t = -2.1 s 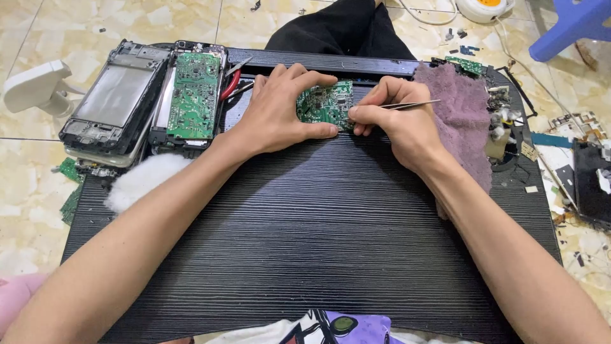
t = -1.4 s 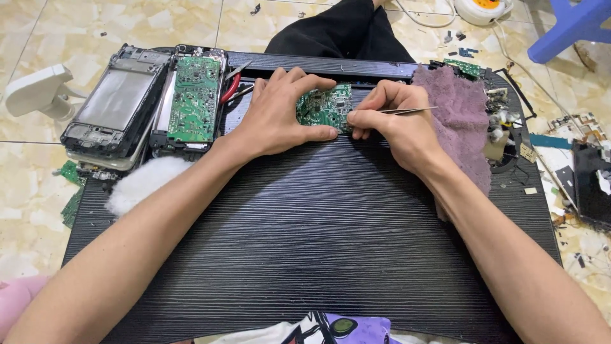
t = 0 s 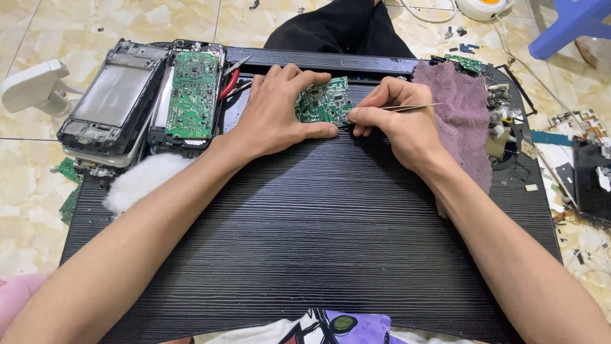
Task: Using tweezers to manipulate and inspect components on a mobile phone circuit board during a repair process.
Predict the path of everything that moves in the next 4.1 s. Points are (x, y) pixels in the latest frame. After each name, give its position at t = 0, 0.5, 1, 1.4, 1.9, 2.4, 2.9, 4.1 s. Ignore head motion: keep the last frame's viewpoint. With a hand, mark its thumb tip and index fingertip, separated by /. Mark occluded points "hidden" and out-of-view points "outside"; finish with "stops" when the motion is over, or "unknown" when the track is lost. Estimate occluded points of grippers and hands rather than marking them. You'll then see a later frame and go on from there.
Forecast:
metal tweezers: (396, 107) (392, 109) (399, 106) (390, 110) (384, 120) (384, 117) (384, 110) (384, 109)
right hand: (353, 114)/(365, 112) (351, 116)/(363, 114) (355, 108)/(367, 108) (351, 120)/(364, 111) (345, 124)/(358, 123) (345, 122)/(355, 119) (342, 115)/(363, 109) (343, 117)/(361, 108)

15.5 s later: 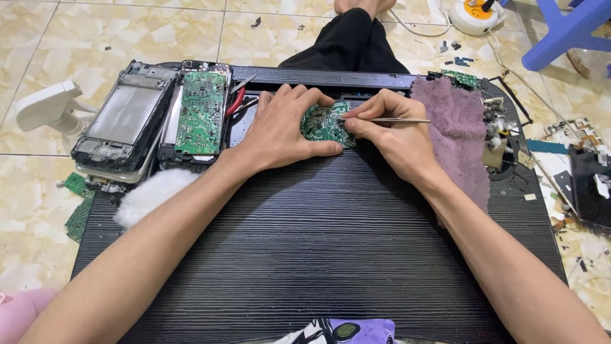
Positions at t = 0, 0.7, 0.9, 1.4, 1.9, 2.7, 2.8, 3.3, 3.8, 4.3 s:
right hand: (343, 123)/(358, 121) (341, 125)/(356, 123) (345, 123)/(360, 121) (348, 124)/(362, 122) (346, 122)/(360, 119) (343, 120)/(357, 119) (345, 124)/(357, 121) (346, 123)/(363, 119) (355, 112)/(361, 104) (353, 116)/(360, 108)

